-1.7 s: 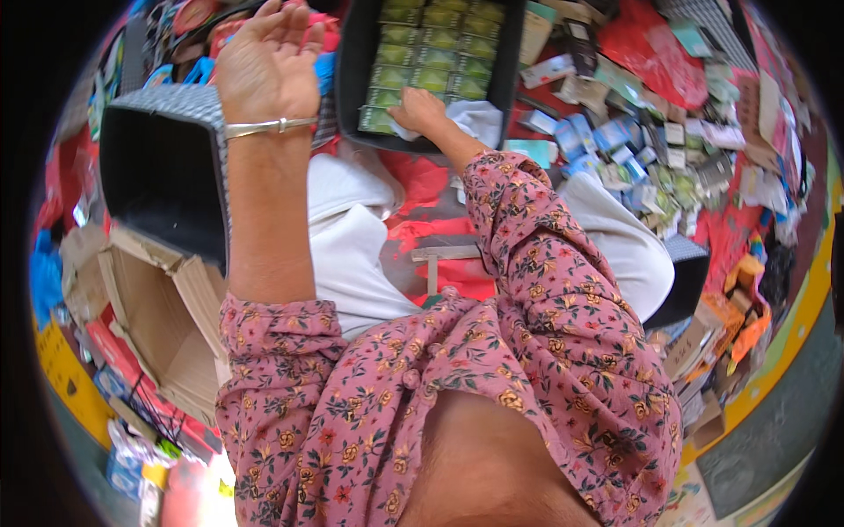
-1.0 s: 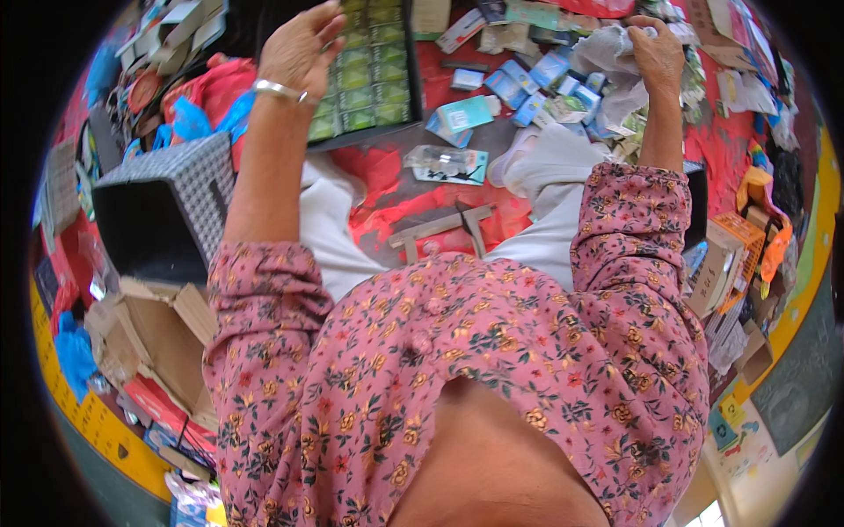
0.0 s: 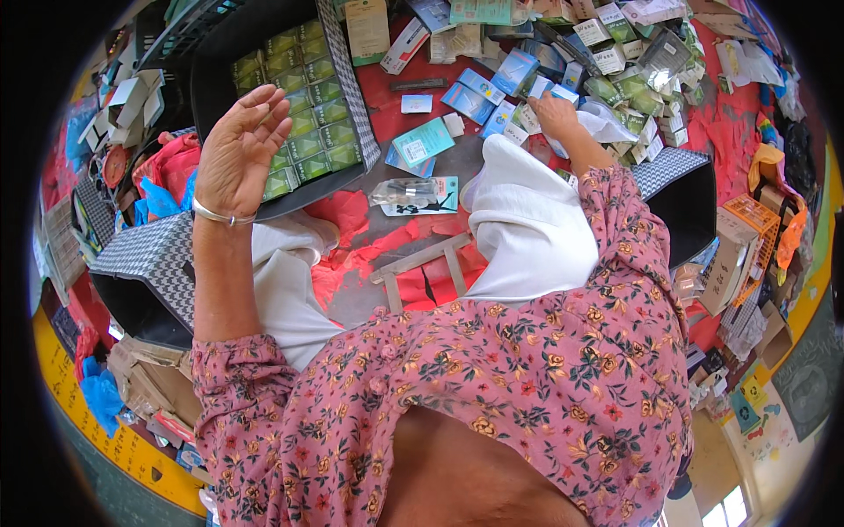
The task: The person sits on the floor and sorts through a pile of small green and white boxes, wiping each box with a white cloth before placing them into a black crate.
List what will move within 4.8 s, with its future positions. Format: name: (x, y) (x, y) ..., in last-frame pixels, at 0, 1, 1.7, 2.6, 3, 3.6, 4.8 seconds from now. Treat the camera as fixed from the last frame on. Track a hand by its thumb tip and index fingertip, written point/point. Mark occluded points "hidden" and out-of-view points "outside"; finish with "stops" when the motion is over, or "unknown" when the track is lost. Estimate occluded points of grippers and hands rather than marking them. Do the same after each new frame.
white cloth: (600, 125) (328, 178) (413, 40) (350, 105) (327, 171) (308, 108) (257, 118)
small green and white box: (529, 119) (256, 125) (297, 129) (253, 119) (252, 96) (256, 112) (299, 145)
left hand: (258, 106)/(268, 89) (218, 102)/(277, 68) (264, 101)/(323, 79) (282, 107)/(246, 75) (181, 117)/(239, 64) (202, 107)/(264, 66) (264, 99)/(303, 84)
right hand: (543, 112)/(532, 100) (303, 94)/(257, 36) outside (296, 85)/(315, 44) (302, 79)/(294, 82) (273, 11)/(289, 27) (255, 108)/(261, 98)

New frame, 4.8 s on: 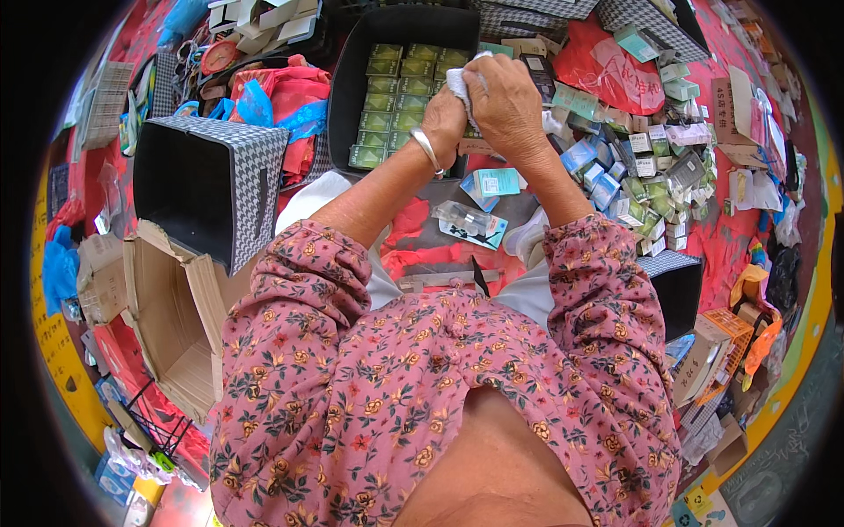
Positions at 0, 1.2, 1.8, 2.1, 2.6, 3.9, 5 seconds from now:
white cloth: (462, 82) (460, 100) (526, 115) (478, 147) (474, 126) (481, 146) (459, 134)
small green and white box: (472, 121) (443, 85) (435, 63) (444, 81) (415, 144) (409, 169) (414, 160)
left hand: (466, 74)/(486, 85) (425, 75)/(451, 65) (400, 20)/(425, 23) (415, 36)/(439, 34) (355, 46)/(364, 39) (367, 58)/(373, 51) (394, 51)/(397, 46)
right hand: (470, 75)/(473, 72) (473, 130)/(470, 121) (533, 61)/(529, 64) (481, 72)/(466, 86) (432, 156)/(442, 138) (420, 180)/(429, 172) (451, 105)/(447, 105)

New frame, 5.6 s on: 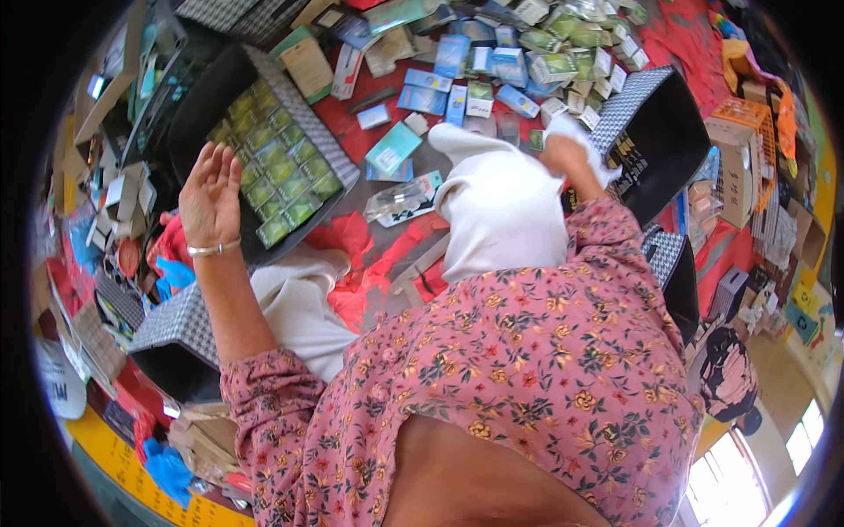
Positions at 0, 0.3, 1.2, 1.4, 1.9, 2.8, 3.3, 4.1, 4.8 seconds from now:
white cloth: (578, 142) (542, 178) (502, 137) (515, 129) (312, 131) (244, 97) (266, 102) (311, 150) (314, 141)
small green and white box: (480, 100) (480, 100) (493, 93) (498, 81) (253, 103) (242, 147) (278, 157) (253, 170) (243, 159)
left hand: (207, 159)/(211, 145) (214, 154)/(220, 141) (223, 162)/(229, 147) (231, 157)/(238, 141) (197, 155)/(240, 98) (207, 155)/(244, 107) (299, 172)/(212, 114) (228, 150)/(261, 124) (218, 152)/(240, 125)
right hand: (544, 151)/(549, 147) (538, 159)/(545, 160) (494, 106)/(513, 102) (501, 100)/(517, 82) (297, 122)/(273, 78) (240, 86)/(244, 78) (257, 94)/(257, 81) (251, 127)/(271, 114) (266, 136)/(261, 87)

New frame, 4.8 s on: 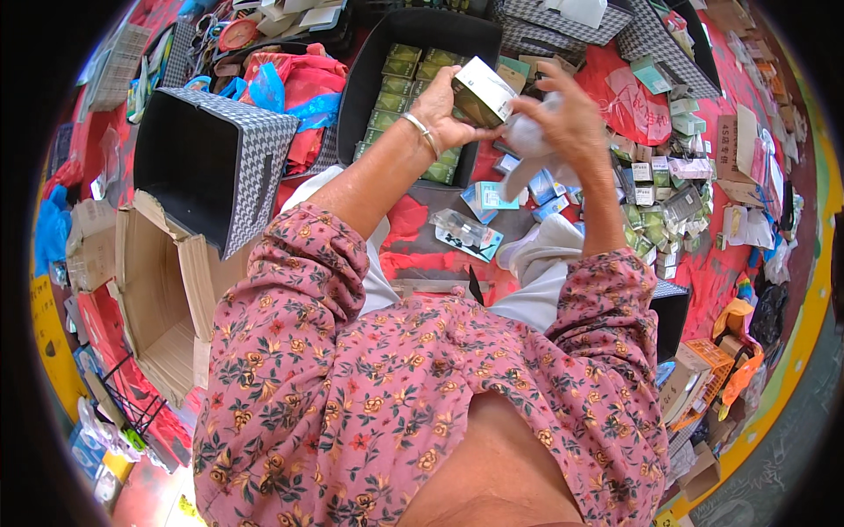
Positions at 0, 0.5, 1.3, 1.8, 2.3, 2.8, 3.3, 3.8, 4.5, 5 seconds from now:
white cloth: (533, 145) (502, 170) (475, 194) (487, 179) (519, 146) (581, 334) (564, 286) (604, 215) (488, 149) (565, 97)
small green and white box: (484, 94) (494, 93) (444, 172) stops
small green and white box: (599, 283) (599, 283) (599, 283) (599, 283) (599, 283) (599, 283) (586, 277) (619, 182) (508, 60) (493, 72)
left hand: (464, 66)/(491, 73) (440, 51)/(447, 66) (396, 40)/(404, 47) (420, 47)/(428, 52) (406, 50)/(414, 54) (449, 61)/(455, 65) (459, 74)/(460, 76) (487, 87)/(484, 80) (464, 42)/(509, 60) (467, 44)/(506, 58)
right hand: (520, 106)/(542, 79) (502, 115)/(505, 99) (459, 166)/(457, 167) (439, 167)/(440, 167) (520, 115)/(521, 115) (590, 300)/(594, 313) (576, 277)/(586, 287) (626, 195)/(623, 201) (526, 85)/(506, 95) (594, 65)/(591, 65)

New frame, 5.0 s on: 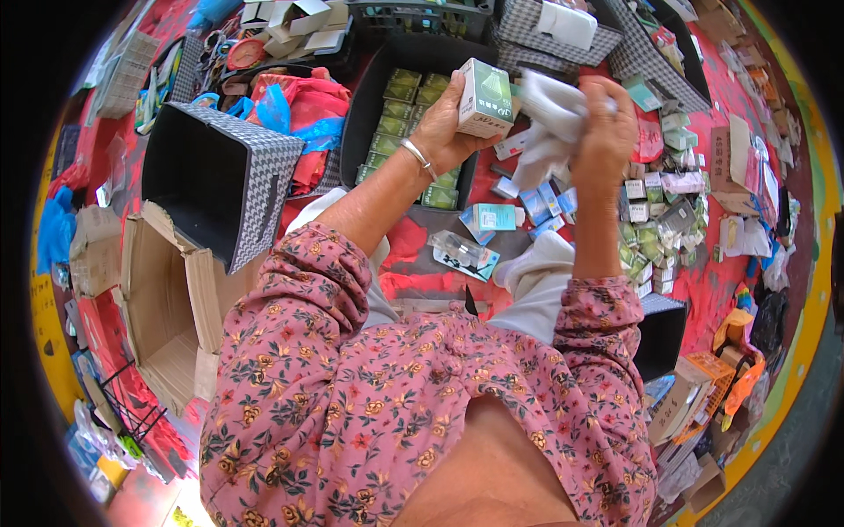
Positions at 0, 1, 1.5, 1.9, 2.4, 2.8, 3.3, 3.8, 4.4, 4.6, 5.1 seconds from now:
white cloth: (550, 121) (496, 122) (514, 130) (548, 158) (546, 136) (547, 126) (535, 150) (516, 182) (525, 160) (551, 152) (566, 143)
small green and white box: (485, 99) (500, 130) (499, 124) (528, 137) (520, 130) (505, 114) (512, 114) (508, 123) (514, 97) (508, 100) (524, 151)
left hand: (461, 73)/(497, 85) (487, 105)/(520, 104) (509, 172)/(518, 88) (518, 183)/(519, 104) (518, 180)/(520, 92) (510, 149)/(506, 102) (515, 156)/(517, 100) (503, 142)/(525, 90) (512, 147)/(502, 71) (505, 150)/(495, 71) (512, 191)/(523, 116)
right hand: (576, 89)/(573, 89) (504, 112)/(512, 105) (504, 122)/(529, 84) (580, 100)/(576, 102) (555, 98)/(543, 103) (575, 98)/(562, 96) (552, 104)/(551, 101) (542, 116)/(521, 90) (519, 145)/(541, 71) (575, 110)/(575, 81) (577, 99)/(585, 98)

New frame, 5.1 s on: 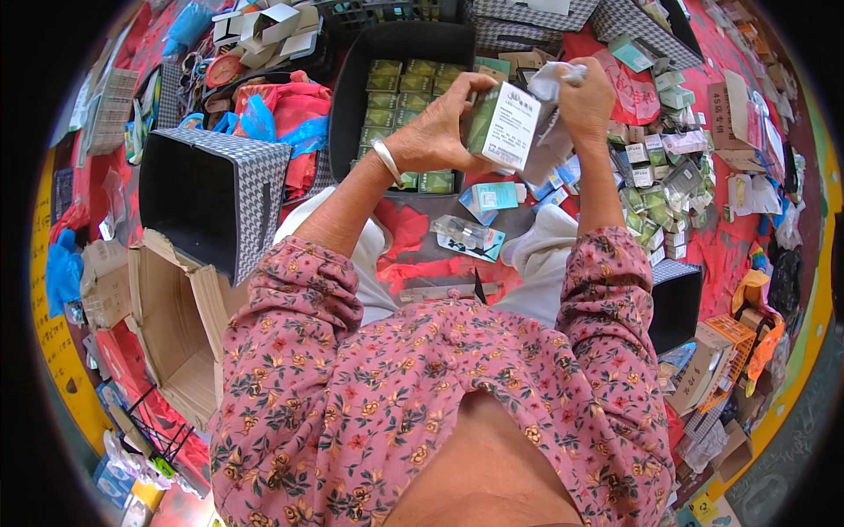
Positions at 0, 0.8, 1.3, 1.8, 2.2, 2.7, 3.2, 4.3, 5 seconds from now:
white cloth: (551, 112) (510, 154) (501, 152) (495, 146) (498, 141) (546, 90) (517, 131) (526, 154) (497, 136)
small green and white box: (502, 125) (486, 95) (484, 88) (482, 84) (474, 75) (478, 104) (472, 73) (465, 116) (440, 164)
left hand: (497, 169)/(499, 89) (484, 142)/(472, 51) (487, 138)/(461, 42) (486, 118)/(467, 63) (476, 107)/(454, 59) (486, 130)/(476, 88) (473, 102)/(440, 47) (392, 59)/(372, 35) (375, 58)/(356, 32)
right hand: (557, 65)/(565, 62) (506, 94)/(492, 78) (499, 87)/(490, 75) (496, 85)/(490, 74) (498, 83)/(492, 76) (495, 77)/(487, 58) (505, 88)/(500, 85) (481, 130)/(472, 102) (450, 158)/(446, 158)

